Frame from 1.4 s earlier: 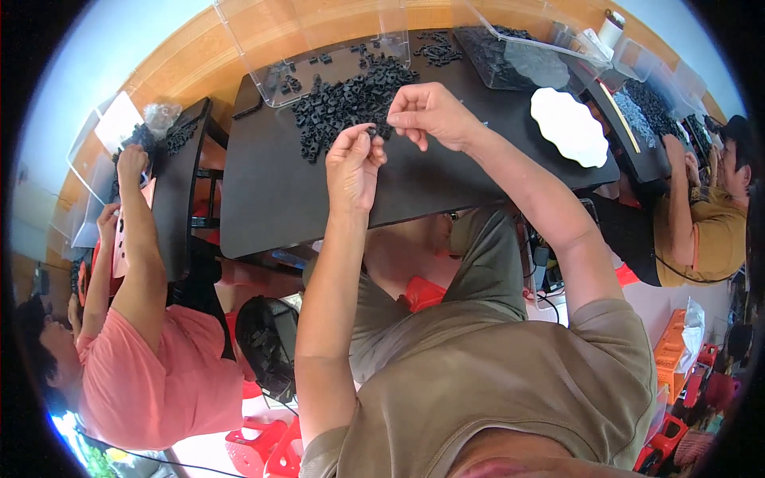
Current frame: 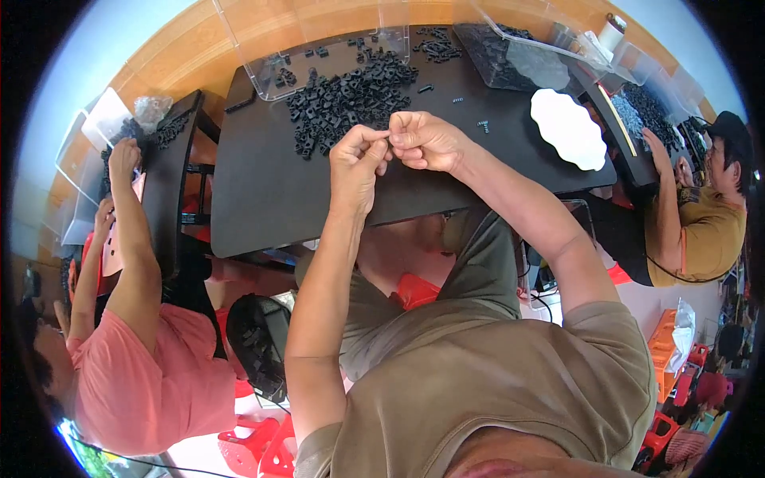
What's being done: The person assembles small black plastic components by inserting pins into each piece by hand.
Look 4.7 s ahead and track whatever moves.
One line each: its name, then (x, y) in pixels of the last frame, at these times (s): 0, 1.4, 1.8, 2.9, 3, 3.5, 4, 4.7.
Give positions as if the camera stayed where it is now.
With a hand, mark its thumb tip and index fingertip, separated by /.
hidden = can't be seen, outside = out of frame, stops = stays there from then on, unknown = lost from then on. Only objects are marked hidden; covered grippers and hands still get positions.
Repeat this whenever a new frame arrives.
small black plastic housing: hidden hidden hidden hidden hidden hidden (382, 130) (362, 152)
left hand: (385, 140)/(387, 138) (366, 164)/(370, 160) (367, 163)/(370, 159) (373, 156)/(373, 154) (372, 156)/(373, 154) (373, 154)/(371, 147) (378, 147)/(373, 135) (369, 154)/(365, 145)
right hand: (394, 136)/(404, 137) (412, 111)/(415, 104) (409, 119)/(410, 109) (406, 102)/(406, 94) (406, 101)/(406, 96) (413, 100)/(413, 97) (394, 134)/(394, 124) (454, 99)/(453, 96)

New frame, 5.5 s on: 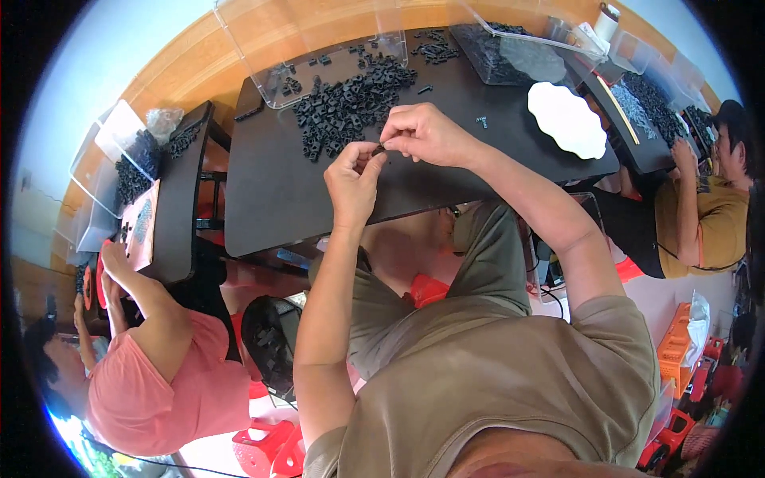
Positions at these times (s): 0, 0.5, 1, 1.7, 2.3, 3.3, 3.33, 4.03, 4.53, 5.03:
small black plastic housing: (378, 149) (378, 152) (379, 150) (369, 146) (367, 148) (377, 156) (376, 155) (488, 17) hidden hidden
left hand: (381, 157)/(376, 151) (385, 159)/(383, 154) (377, 154)/(379, 148) (364, 147)/(370, 142) (360, 147)/(364, 140) (376, 153)/(377, 154) (374, 154)/(374, 155) (373, 154)/(377, 147) (379, 158)/(382, 153) (381, 158)/(385, 152)
right hand: (389, 145)/(390, 146) (386, 147)/(397, 148) (435, 123)/(435, 115) (430, 108)/(435, 106) (375, 141)/(376, 140) (380, 156)/(392, 152) (379, 156)/(389, 151) (488, 27)/(483, 16) (439, 85)/(435, 78) (404, 85)/(404, 79)

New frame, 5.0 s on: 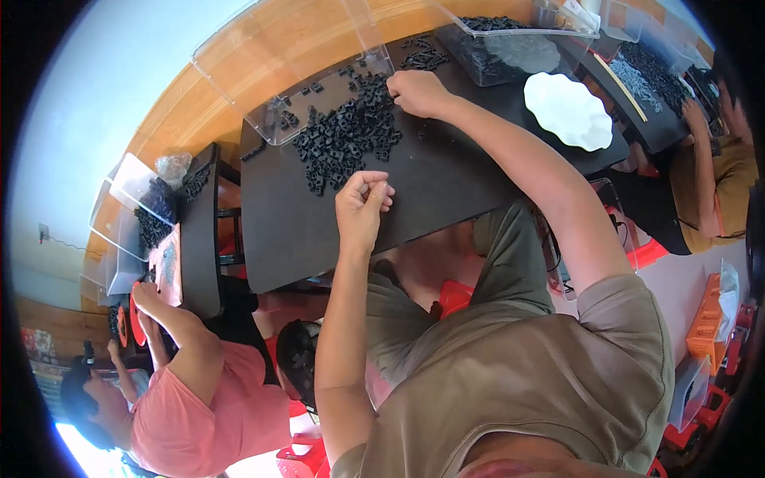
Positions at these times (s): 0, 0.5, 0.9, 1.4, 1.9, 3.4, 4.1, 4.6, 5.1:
small silver metal pin: (476, 128) (476, 128) (476, 125) (442, 105) (379, 160) hidden hidden hidden hidden
small black plastic clip: (422, 136) (422, 136) (422, 136) (422, 136) hidden (391, 143) (386, 160) hidden hidden
left hand: (383, 184)/(385, 177) (386, 171)/(387, 166) (381, 173)/(384, 164) (378, 171)/(382, 163) (368, 168)/(370, 161) (370, 167)/(376, 164) (372, 168)/(377, 165) (382, 167)/(385, 165) (386, 170)/(386, 168)
right hand: (396, 102)/(395, 96) (391, 165)/(390, 165) (481, 126)/(482, 121) (447, 112)/(452, 109) (384, 160)/(382, 159) (395, 141)/(404, 140) (387, 148)/(398, 156) (390, 155)/(403, 160) (389, 160)/(408, 164)

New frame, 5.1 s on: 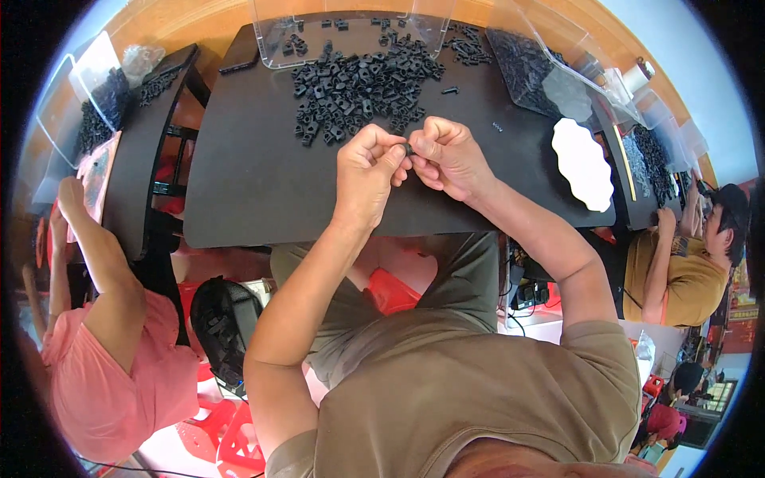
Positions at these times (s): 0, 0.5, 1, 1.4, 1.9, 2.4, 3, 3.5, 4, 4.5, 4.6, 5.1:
small black plastic housing: hidden hidden hidden hidden hidden hidden hidden hidden (402, 122) (393, 145) stops
small silver metal pin: (497, 127) (497, 127) (497, 127) (497, 127) (497, 127) (497, 127) (497, 127) (497, 127) (497, 127) (489, 123) (485, 121) (397, 141)
left hand: (404, 146)/(405, 144) (404, 143)/(404, 139) (404, 144)/(405, 143) (404, 147)/(405, 148) (409, 149)/(409, 139) (374, 173)/(374, 162) (370, 170)/(370, 167) (370, 168)/(371, 167) (403, 133)/(398, 118) (391, 146)/(392, 141) (391, 147)/(394, 141) (383, 145)/(383, 138)
right hand: (418, 138)/(434, 151) (419, 128)/(421, 138) (422, 131)/(430, 145) (414, 139)/(425, 150) (422, 133)/(422, 136) (588, 46)/(594, 36) (415, 88)/(413, 81) (410, 84)/(411, 79) (410, 134)/(408, 132) (490, 126)/(494, 121) (487, 122)/(490, 119) (401, 145)/(400, 143)

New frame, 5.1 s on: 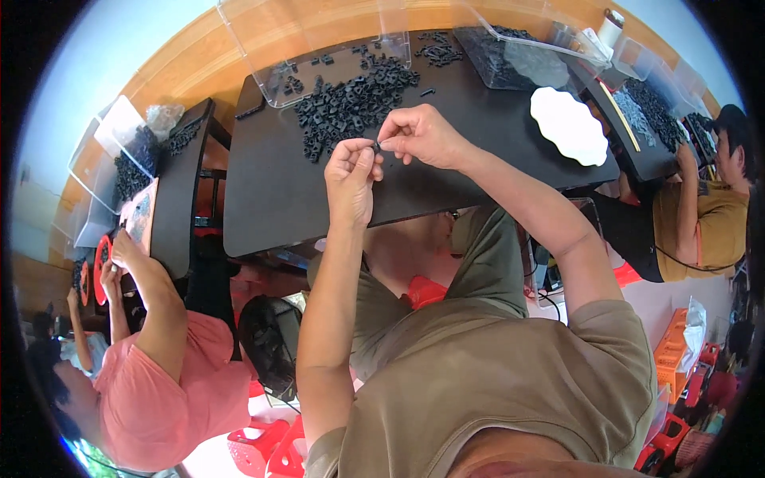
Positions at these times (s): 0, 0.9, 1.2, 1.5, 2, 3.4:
small black plastic housing: (375, 147) (358, 144) (359, 145) (366, 144) (377, 148) (388, 162)
left hand: (371, 149)/(371, 143) (352, 148)/(353, 143) (355, 148)/(356, 142) (361, 147)/(361, 142) (371, 149)/(375, 146) (385, 165)/(387, 162)
right hand: (385, 145)/(384, 144) (387, 124)/(387, 116) (389, 138)/(387, 130) (394, 127)/(391, 128) (392, 131)/(390, 130) (394, 168)/(406, 159)

